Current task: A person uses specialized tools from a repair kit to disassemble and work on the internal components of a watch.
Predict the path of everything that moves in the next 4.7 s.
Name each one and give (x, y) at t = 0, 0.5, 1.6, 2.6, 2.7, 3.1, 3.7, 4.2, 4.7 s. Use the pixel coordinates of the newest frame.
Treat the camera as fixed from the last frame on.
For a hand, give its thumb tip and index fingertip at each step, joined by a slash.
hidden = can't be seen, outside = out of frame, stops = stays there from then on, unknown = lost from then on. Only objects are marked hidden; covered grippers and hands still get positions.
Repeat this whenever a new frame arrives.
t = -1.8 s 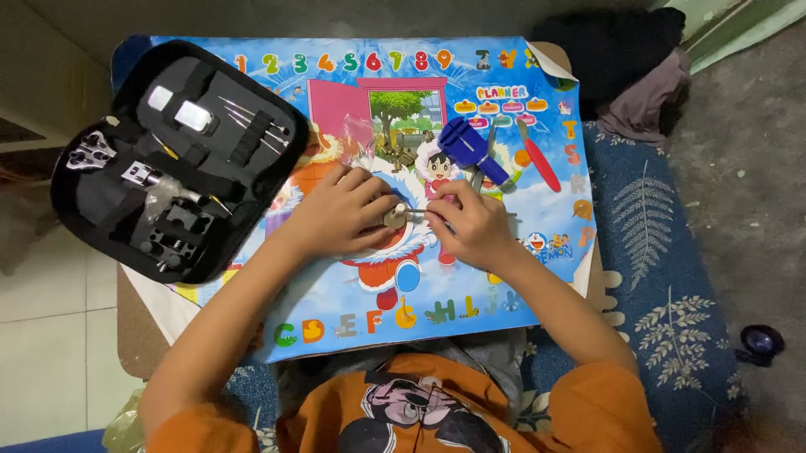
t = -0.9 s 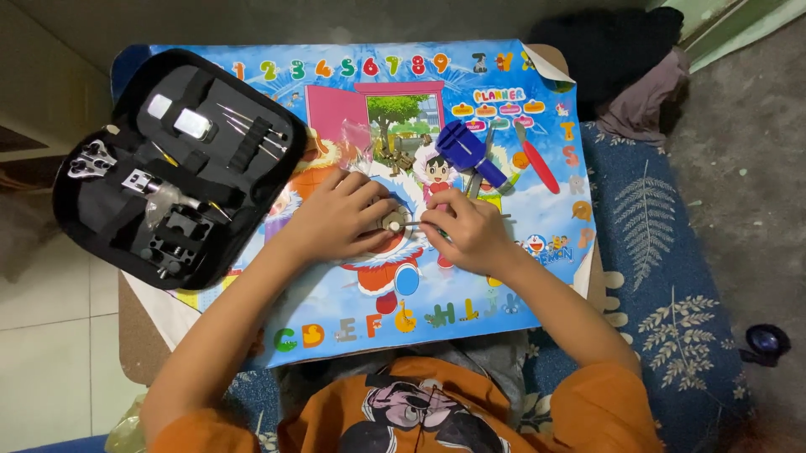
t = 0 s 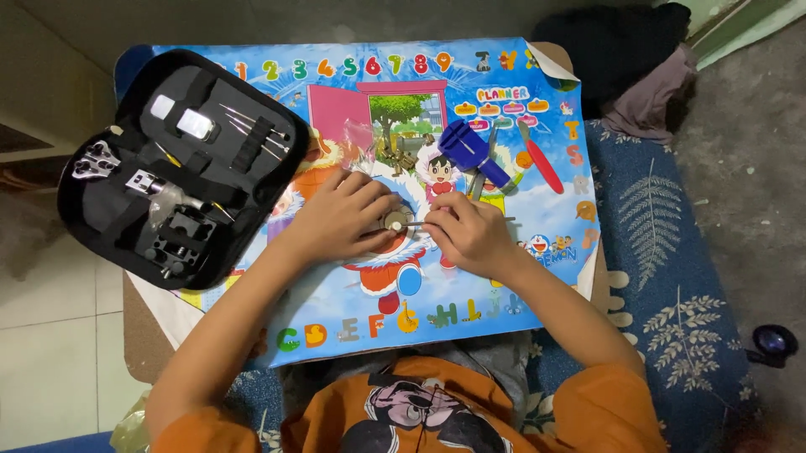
left hand: (396, 236)/(395, 205) (390, 230)/(396, 220) (396, 236)/(391, 221) (393, 237)/(405, 217) (395, 236)/(400, 224) stops

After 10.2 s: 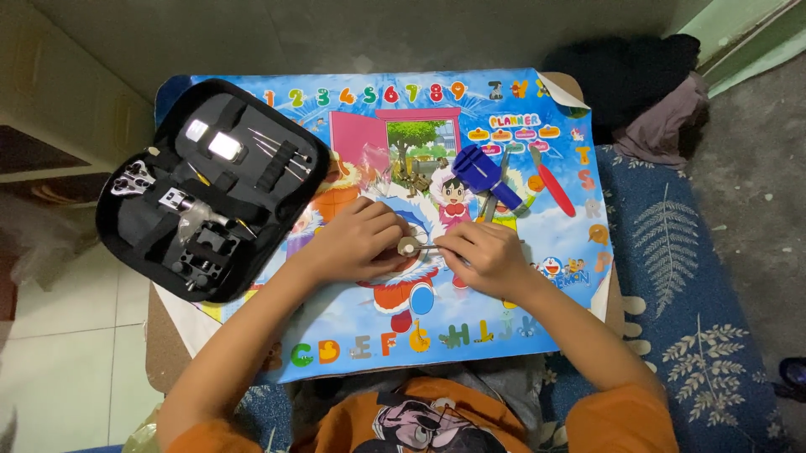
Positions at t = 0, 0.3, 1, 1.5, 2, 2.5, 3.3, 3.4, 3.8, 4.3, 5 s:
left hand: (404, 257)/(393, 245) (405, 257)/(392, 245) (404, 260)/(408, 236) stops

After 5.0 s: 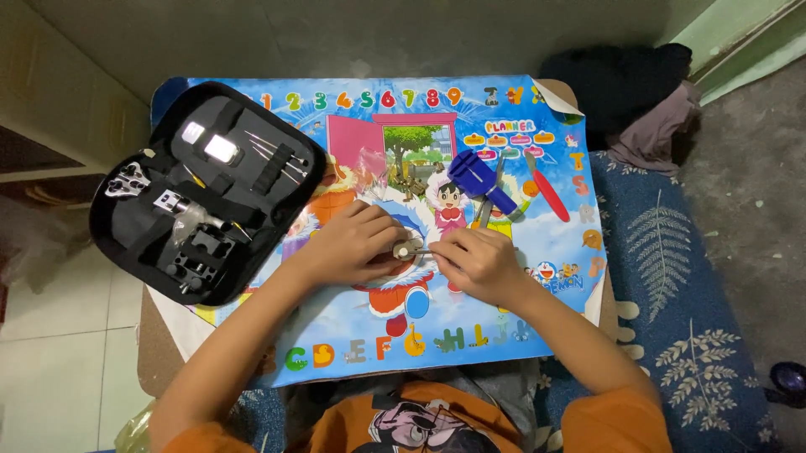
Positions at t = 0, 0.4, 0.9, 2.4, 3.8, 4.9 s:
round metal watch part: (404, 252) (403, 252) (403, 251) (371, 164) stops
metal tweezers: (441, 252) (439, 251) (442, 245) (489, 201) (468, 200) (468, 200)
left hand: (400, 264)/(403, 240) (400, 263)/(404, 240) (401, 264)/(404, 240) (392, 232)/(383, 205) (408, 258)/(417, 224) (249, 179)/(195, 155)
right hand: (434, 251)/(433, 250) (434, 249)/(434, 248) (437, 242)/(435, 243) (450, 224)/(454, 198) (433, 244)/(437, 238) (451, 212)/(470, 210)

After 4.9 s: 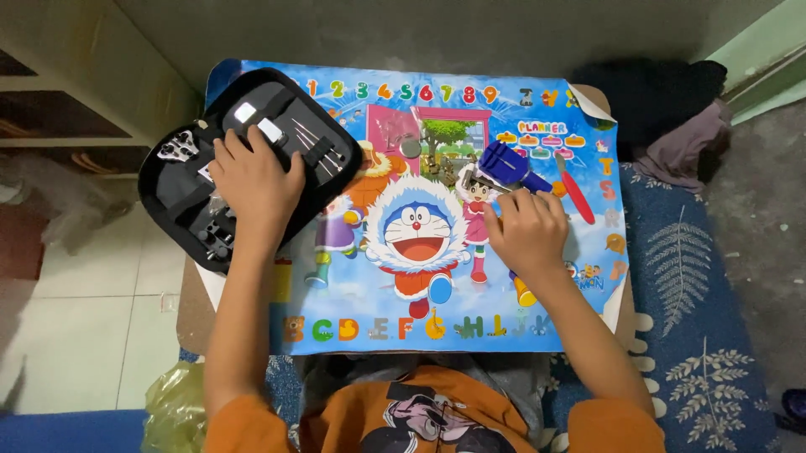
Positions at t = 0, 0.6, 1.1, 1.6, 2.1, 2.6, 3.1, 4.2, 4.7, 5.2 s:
small clear plastic bag: (228, 199) (228, 199) (228, 199) (228, 199) (232, 191) (317, 150) (439, 242) (441, 257) (450, 267) (449, 268)
left hand: (295, 157)/(250, 130) (301, 163)/(274, 144) (293, 154)/(259, 132) (167, 139)/(132, 169) (256, 202)/(216, 216) (314, 146)/(312, 154) (438, 228)/(437, 231) (442, 242)/(450, 245) (449, 276)/(462, 268) (446, 273)/(453, 266)
right hand: (483, 203)/(501, 203) (485, 203)/(501, 203) (484, 203)/(499, 201) (488, 204)/(499, 198) (486, 206)/(500, 203) (486, 208)/(498, 203) (456, 251)/(457, 219) (456, 243)/(455, 248) (466, 251)/(462, 260) (462, 259)/(457, 268)

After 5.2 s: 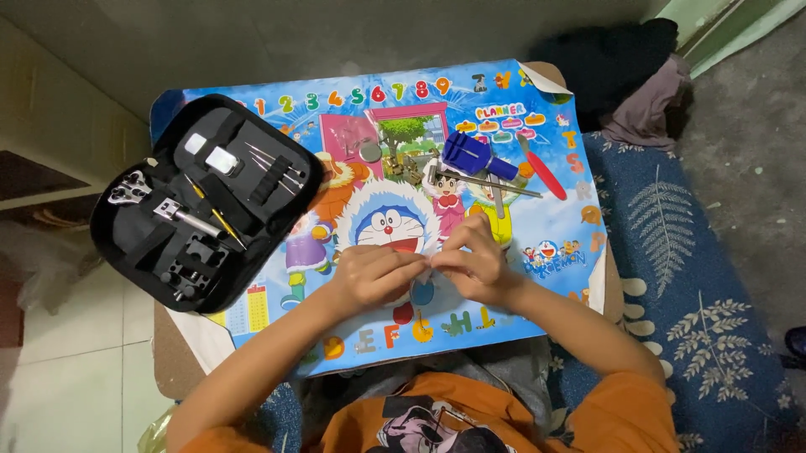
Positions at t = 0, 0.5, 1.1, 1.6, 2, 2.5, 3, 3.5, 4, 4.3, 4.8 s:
small clear plastic bag: (426, 268) (425, 275) (426, 269) (428, 282) (436, 289) (435, 285) (445, 256) (442, 254) (443, 247) stops
left hand: (418, 275)/(424, 267) (420, 279)/(423, 276) (411, 270)/(411, 263) (414, 281)/(422, 289) (418, 307)/(420, 295) (416, 306)/(415, 292) (444, 292)/(430, 273) (429, 269)/(426, 264) (417, 253)/(421, 248) (423, 260)/(422, 250) (420, 260)/(421, 256)
right hand: (433, 258)/(429, 269) (430, 264)/(431, 272) (443, 264)/(442, 279) (442, 275)/(445, 286) (454, 297)/(450, 290) (450, 293)/(449, 290) (455, 260)/(460, 255) (456, 252)/(464, 250) (459, 247)/(466, 246) stops

